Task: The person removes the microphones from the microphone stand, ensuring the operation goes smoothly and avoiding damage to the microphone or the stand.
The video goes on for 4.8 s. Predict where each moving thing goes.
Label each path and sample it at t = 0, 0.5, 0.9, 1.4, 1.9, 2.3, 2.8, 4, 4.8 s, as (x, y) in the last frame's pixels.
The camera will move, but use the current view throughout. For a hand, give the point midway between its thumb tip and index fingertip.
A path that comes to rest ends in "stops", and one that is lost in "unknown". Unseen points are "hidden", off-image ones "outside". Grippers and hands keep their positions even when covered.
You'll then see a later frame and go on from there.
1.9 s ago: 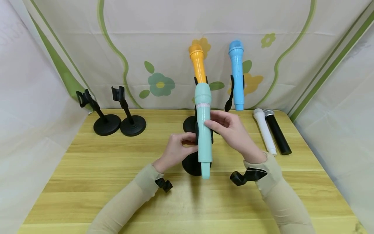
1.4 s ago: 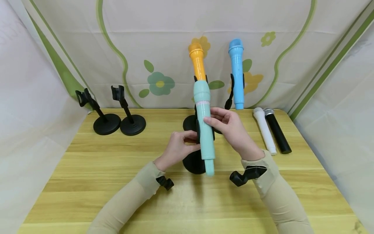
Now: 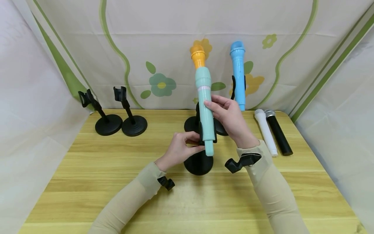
mint green microphone: (206, 110) (206, 111) (206, 112) (205, 110) (205, 106) (204, 100) (207, 88) (249, 76) (264, 96)
right hand: (206, 99) (208, 103) (209, 109) (209, 108) (208, 104) (208, 99) (211, 90) (252, 86) (268, 101)

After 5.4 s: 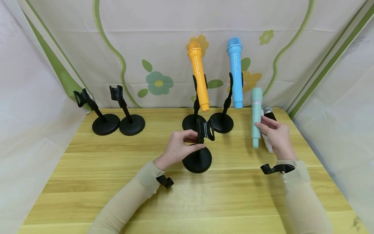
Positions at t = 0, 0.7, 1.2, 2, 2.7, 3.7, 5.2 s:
mint green microphone: (257, 118) (251, 128) (249, 130) (252, 130) stops
right hand: (261, 120) (254, 128) (253, 129) (257, 135) (260, 134) (255, 124) (205, 128)

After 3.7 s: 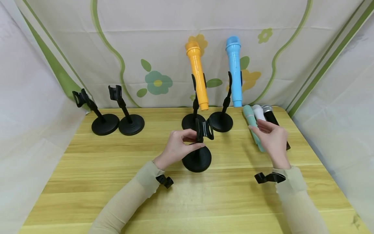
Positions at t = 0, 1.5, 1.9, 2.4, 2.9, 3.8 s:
right hand: (255, 123) (204, 127) stops

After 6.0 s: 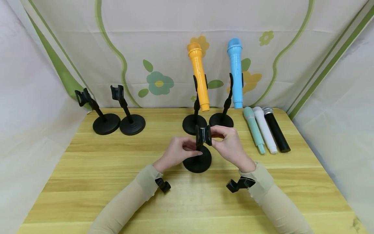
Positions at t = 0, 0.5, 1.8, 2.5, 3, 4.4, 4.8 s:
black microphone stand: (200, 148) (199, 148) (163, 104) (159, 113) stops
left hand: (201, 150) (201, 151) (164, 107) (159, 114) (158, 115) (175, 132) (187, 129)
right hand: (204, 136) (200, 145) (161, 98) (156, 106) (155, 106) (198, 122) (206, 116)

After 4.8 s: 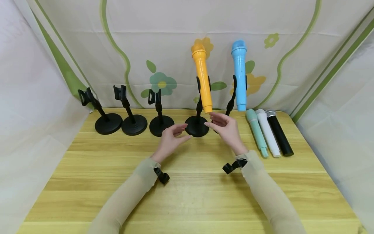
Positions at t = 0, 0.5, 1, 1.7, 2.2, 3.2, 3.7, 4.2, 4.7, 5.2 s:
orange microphone: (203, 77) (203, 77) (203, 78) (203, 79) (204, 80) (205, 115) stops
black microphone stand: (199, 108) (199, 108) (199, 108) (200, 109) (200, 114) (199, 143) stops
left hand: (189, 131) (194, 117) (199, 116) (202, 116) (203, 122) (203, 152) (203, 153) (202, 143) stops
right hand: (209, 118) (207, 100) (202, 98) (201, 98) (203, 103) (204, 135) (203, 135) (215, 123) (210, 109) (204, 109)

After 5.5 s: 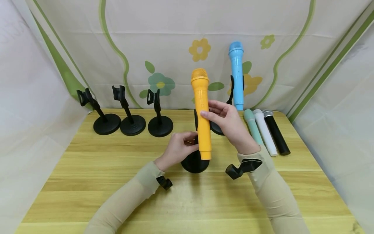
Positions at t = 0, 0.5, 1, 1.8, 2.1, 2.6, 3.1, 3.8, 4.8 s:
orange microphone: (202, 114) (202, 111) (202, 105) (202, 97) (202, 96) (202, 97) (202, 96) (202, 96) (201, 90)
right hand: (202, 107) (202, 104) (202, 97) (203, 88) (203, 87) (204, 89) (204, 101) (204, 101) (204, 94)

